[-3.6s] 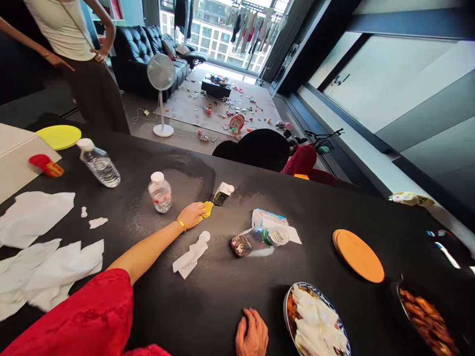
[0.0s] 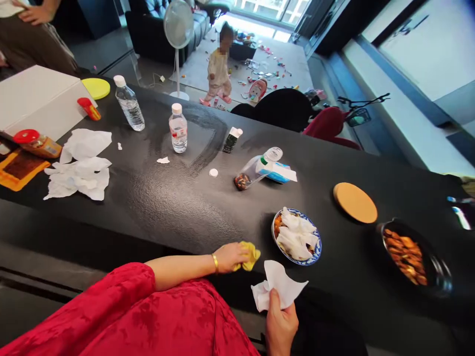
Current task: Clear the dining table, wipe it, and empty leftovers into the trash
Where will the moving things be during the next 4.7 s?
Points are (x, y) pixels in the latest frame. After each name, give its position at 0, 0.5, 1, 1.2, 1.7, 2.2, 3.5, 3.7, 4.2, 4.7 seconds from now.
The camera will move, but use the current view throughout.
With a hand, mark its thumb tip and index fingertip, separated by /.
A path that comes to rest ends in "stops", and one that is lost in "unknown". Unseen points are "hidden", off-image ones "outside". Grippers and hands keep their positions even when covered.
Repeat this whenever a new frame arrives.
yellow cloth: (249, 255) (261, 225) (203, 255) (161, 232) (100, 173) (106, 172) (97, 179) (91, 175) (115, 187) (124, 195)
crumpled white tissue: (277, 286) (275, 310) (239, 250) (223, 232) (181, 157) (188, 164) stops
torn white tissue scrap: (163, 160) (163, 160) (163, 160) (163, 160) (163, 160) (136, 141) (66, 146) (112, 152) (214, 178) (292, 150)
tiny white tissue scrap: (120, 146) (120, 146) (120, 146) (120, 146) (120, 146) (120, 146) (99, 156) (138, 161) (226, 185) (295, 155)
left hand: (246, 258)/(251, 258) (237, 224)/(243, 223) (190, 247)/(198, 245) (163, 227)/(170, 224) (152, 197)/(157, 193) (149, 207)/(155, 202) (155, 203)/(158, 200) (152, 203)/(156, 198) (139, 209)/(149, 206) (137, 209)/(145, 205)
right hand: (272, 287)/(274, 285) (278, 310)/(276, 303) (243, 254)/(241, 245) (224, 234)/(221, 230) (184, 162)/(187, 152) (146, 147)/(146, 149) (83, 152)/(89, 154) (129, 155)/(138, 157) (227, 176)/(234, 178) (298, 151)/(298, 152)

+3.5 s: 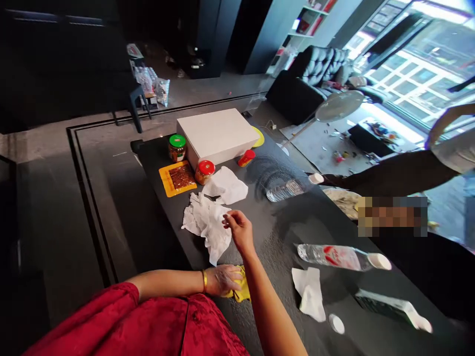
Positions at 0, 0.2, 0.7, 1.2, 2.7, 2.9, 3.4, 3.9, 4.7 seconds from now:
yellow cloth: (240, 285) (242, 285) (251, 313) (248, 319) outside (273, 351) outside outside outside
crumpled white tissue: (310, 292) (310, 292) (310, 292) (310, 292) (310, 292) (310, 292) (310, 292) (286, 287) outside
torn white tissue scrap: (226, 217) (263, 257) outside outside hidden hidden hidden hidden hidden
tiny white tissue scrap: (226, 218) (260, 258) outside outside hidden hidden hidden hidden hidden
left hand: (233, 294)/(237, 292) (233, 296)/(237, 290) (211, 279)/(221, 284) (207, 273)/(217, 277) (226, 335)/(239, 349) (218, 287)/(228, 289) (251, 308)/(260, 305) (280, 290)/(280, 287) outside
right hand: (224, 215)/(224, 216) (263, 255)/(264, 255) outside outside outside outside outside outside outside

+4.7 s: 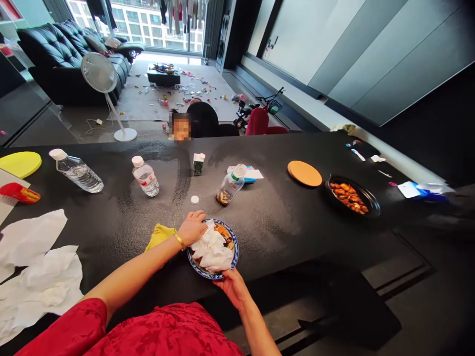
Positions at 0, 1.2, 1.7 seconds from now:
crumpled white tissue: (209, 233) (215, 240) (204, 242)
blue patterned bowl of leftovers and tissues: (213, 248) (216, 265) (201, 263)
right hand: (221, 272)/(220, 256) (223, 294)/(225, 271) (212, 290)/(212, 270)

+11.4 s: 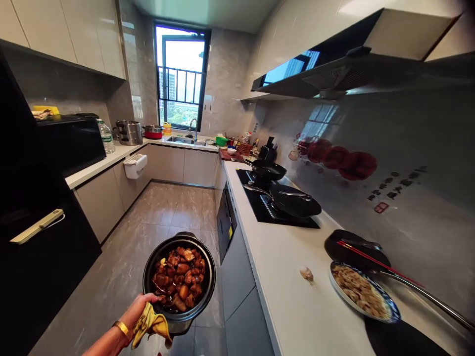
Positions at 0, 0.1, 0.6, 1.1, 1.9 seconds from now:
yellow cloth: hidden hidden (193, 267) (205, 265) (261, 294)
black pot of braised meat: hidden hidden (215, 238) (225, 245) (291, 291)

